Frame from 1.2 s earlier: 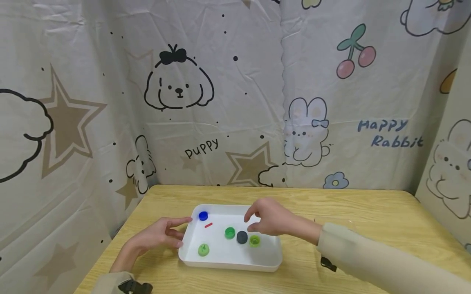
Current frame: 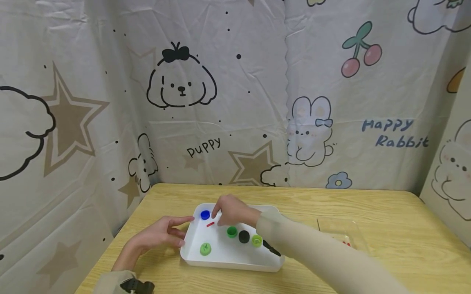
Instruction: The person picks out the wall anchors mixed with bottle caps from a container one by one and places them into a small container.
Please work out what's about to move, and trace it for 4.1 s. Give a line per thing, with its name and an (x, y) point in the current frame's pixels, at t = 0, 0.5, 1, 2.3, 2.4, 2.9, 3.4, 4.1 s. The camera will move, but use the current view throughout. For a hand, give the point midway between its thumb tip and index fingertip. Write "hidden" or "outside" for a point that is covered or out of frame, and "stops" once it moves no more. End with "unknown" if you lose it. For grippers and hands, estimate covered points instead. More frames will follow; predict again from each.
right hand: (216, 220) (212, 223) (216, 224) (210, 229) stops

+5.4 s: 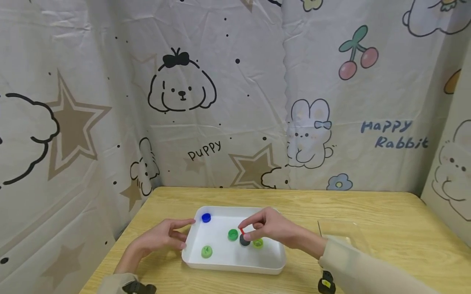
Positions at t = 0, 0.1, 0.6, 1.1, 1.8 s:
red plastic wall anchor: (242, 231) (246, 231) (271, 228) (295, 228) (330, 231)
right hand: (241, 231) (245, 230) (269, 227) (292, 225) (325, 228)

